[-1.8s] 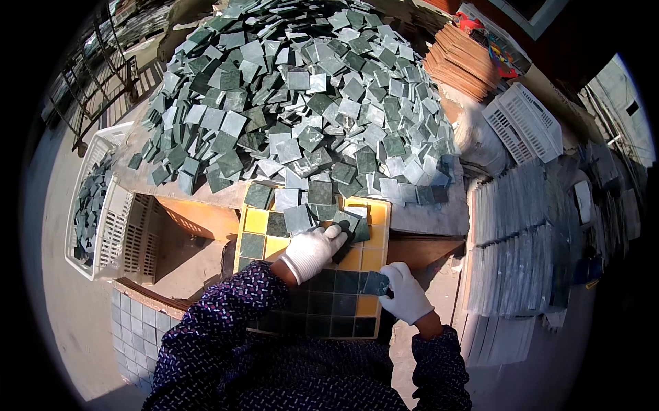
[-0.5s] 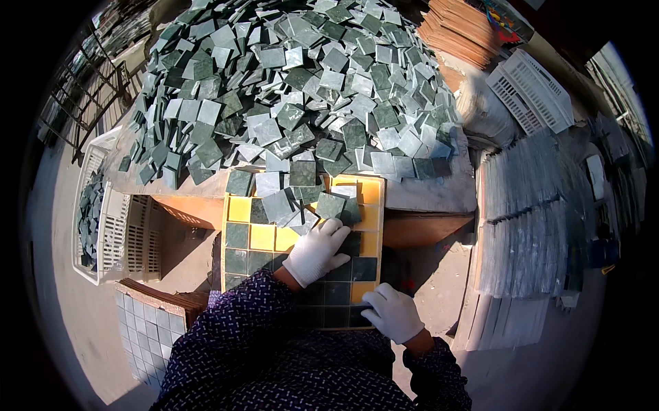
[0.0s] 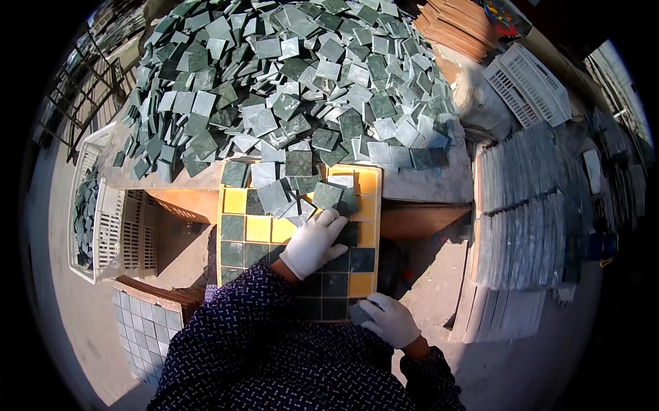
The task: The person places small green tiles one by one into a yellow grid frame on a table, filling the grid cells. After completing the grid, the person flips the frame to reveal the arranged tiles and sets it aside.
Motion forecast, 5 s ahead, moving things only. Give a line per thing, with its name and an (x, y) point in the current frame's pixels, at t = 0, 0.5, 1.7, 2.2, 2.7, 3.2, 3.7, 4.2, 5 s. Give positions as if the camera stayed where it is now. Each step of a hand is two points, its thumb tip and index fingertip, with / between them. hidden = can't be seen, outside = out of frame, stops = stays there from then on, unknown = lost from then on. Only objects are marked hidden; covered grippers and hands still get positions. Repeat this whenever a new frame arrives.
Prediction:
dark green square tile: (359, 313) (360, 284) stops
green square tile: (327, 195) (327, 195) (327, 195) (327, 195) (324, 195) (297, 253) (286, 244) (284, 235) hidden
dark green square tile: (348, 202) (348, 202) (348, 202) (348, 202) (346, 201) (340, 233) (368, 234) hidden hidden
light grey square tile: (300, 213) (300, 213) (300, 213) (300, 213) (300, 213) (300, 213) (299, 214) (317, 226) (313, 248)
left hand: (343, 249)/(344, 220) (343, 247)/(343, 219) (352, 249)/(353, 221) (351, 265)/(354, 238) (331, 214)/(335, 183) (308, 267)/(307, 235) (295, 259)/(294, 232) (297, 251)/(288, 222) (289, 247)/(286, 223)
right hand: (367, 321)/(366, 302) (366, 279)/(363, 269) (397, 292)/(410, 276) (367, 238)/(374, 217) (352, 216)/(351, 184) (348, 244)/(347, 221) (305, 228)/(313, 198) (326, 241)/(331, 214) (317, 262)/(322, 246)

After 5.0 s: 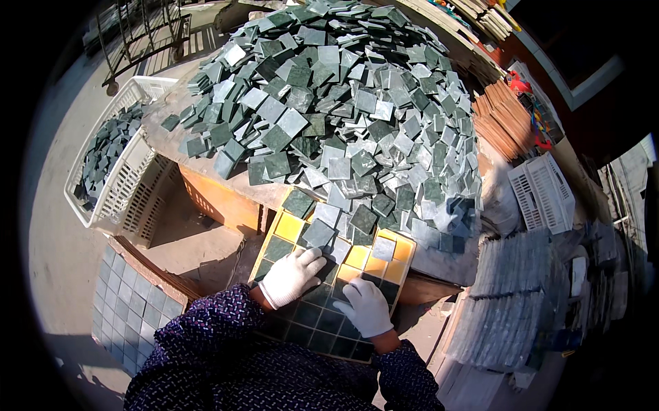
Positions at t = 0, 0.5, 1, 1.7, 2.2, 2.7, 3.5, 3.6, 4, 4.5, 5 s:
grey-green square tile: (317, 235) (317, 235) (315, 236) (298, 262) (291, 260) hidden hidden hidden hidden hidden hidden
grey-green square tile: (339, 250) (339, 250) (334, 248) (362, 277) (360, 297) (401, 272) (391, 272) (392, 272) stops
left hand: (318, 283)/(324, 262) (314, 285)/(322, 268) (305, 250)/(319, 221) (298, 267)/(298, 255) (287, 274)/(295, 249) (302, 280)/(304, 263) (346, 313)/(351, 277) (351, 330)/(360, 293) (328, 360)/(341, 347) (305, 281)/(304, 272) (151, 173)/(159, 169)
right hand: (338, 302)/(348, 291) (340, 291)/(348, 278) (331, 261)/(342, 239) (373, 278)/(367, 271) (375, 294)/(369, 286) (411, 273)/(411, 264) (381, 277)/(392, 260) (381, 277)/(392, 262) (352, 276)/(356, 269) (344, 302)/(347, 289) (363, 241)/(380, 215)

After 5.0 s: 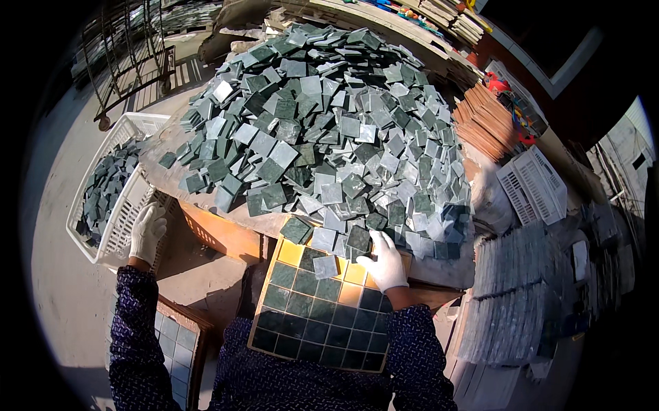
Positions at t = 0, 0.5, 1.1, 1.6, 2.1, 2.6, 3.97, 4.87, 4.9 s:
light grey square tile: (377, 264) (377, 264) (377, 264) (374, 257) (371, 276) (366, 280) hidden hidden hidden
light grey square tile: (325, 267) (319, 266) (319, 276) (350, 275) (351, 273) hidden hidden hidden hidden
mottled green square tile: (358, 238) (350, 296) (351, 294) hidden hidden hidden hidden hidden hidden
left hand: (148, 212)/(155, 207) (321, 278)/(317, 250) (312, 286)/(315, 261) (341, 288)/(344, 265) (342, 271)/(349, 262) (342, 285)/(349, 265) (362, 269)/(371, 247) (343, 305)/(345, 286) (346, 305)/(347, 283)
right hand: (358, 259)/(371, 232) (348, 309)/(356, 284) (340, 306)/(344, 284) (369, 268)/(373, 251) (372, 274)/(370, 265) (356, 288)/(366, 267) (395, 269)/(393, 253) stops

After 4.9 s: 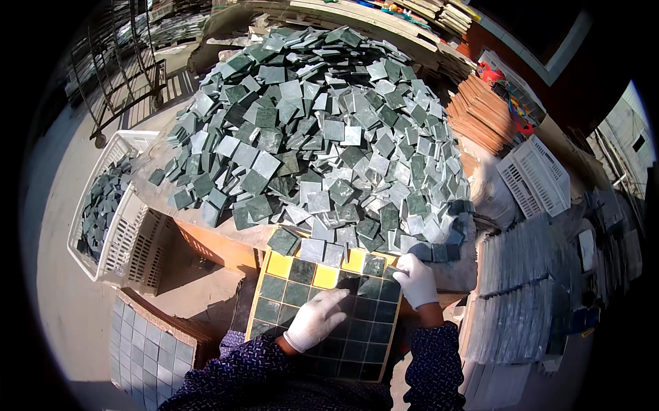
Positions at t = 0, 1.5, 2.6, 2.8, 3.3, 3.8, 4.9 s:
light grey square tile: (312, 250) (312, 250) (312, 250) (312, 250) (305, 245) (274, 271) hidden
grey square tile: (334, 255) (334, 255) (334, 255) (334, 255) (324, 253) (323, 277) hidden
grey-green square tile: hidden (395, 252) (398, 273) (384, 266) (392, 271) stops
left hand: (342, 317)/(342, 294) (341, 257)/(343, 251) (133, 254)/(133, 255) (63, 205)/(66, 205) (311, 265)/(315, 236) (275, 283)/(275, 255) (278, 276)/(276, 251)
right hand: (392, 274)/(396, 263) (393, 255)/(387, 254) (389, 277)/(394, 272) (374, 268)/(391, 256) (334, 264)/(344, 243) (322, 289)/(330, 269) (284, 248)/(290, 228)

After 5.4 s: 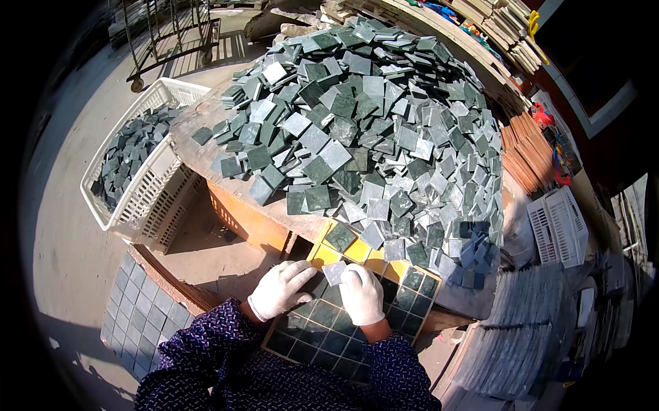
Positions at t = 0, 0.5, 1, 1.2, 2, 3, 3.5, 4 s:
grey-green square tile: (335, 273) (394, 276) (391, 282) (391, 276) (393, 268) hidden hidden hidden
green square tile: hidden hidden hidden hidden hidden (385, 251) (373, 256) (379, 260)
dark green square tile: hidden hidden hidden hidden hidden (365, 222) (349, 244) (355, 246)
left hand: (310, 298)/(313, 274) (317, 270)/(323, 246) (325, 249)/(334, 221) (326, 247)/(336, 219) (333, 256)/(343, 230) (365, 224)/(368, 211) (344, 242)/(347, 235) (355, 263)/(363, 233)
right hand: (342, 278)/(345, 274) (392, 285)/(397, 280) (392, 283)/(399, 273) (387, 288)/(392, 277) (390, 280)/(397, 269) (387, 248)/(390, 235) (370, 266)/(374, 251) (385, 266)/(389, 258)

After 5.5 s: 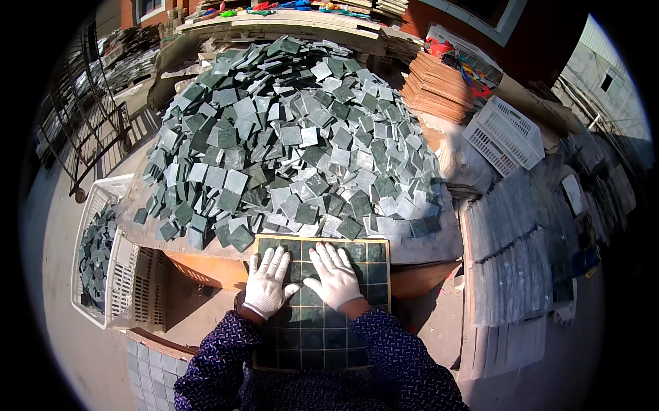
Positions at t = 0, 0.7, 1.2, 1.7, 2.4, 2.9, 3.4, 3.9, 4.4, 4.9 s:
left hand: (299, 285)/(286, 253) (310, 266)/(302, 243) (213, 273)/(227, 276) (197, 284)/(196, 269) (328, 275)/(311, 242) (291, 342)/(280, 312) (254, 340)/(250, 318) (273, 347)/(252, 315) (274, 325)/(262, 314) (245, 324)/(253, 319)
right hand: (309, 279)/(317, 251) (316, 228)/(318, 224) (334, 296)/(336, 276) (274, 273)/(287, 244) (363, 300)/(388, 277) (365, 339)/(380, 312) (307, 361)/(302, 330) (331, 359)/(323, 345) (351, 336)/(351, 314) (283, 373)/(265, 363)

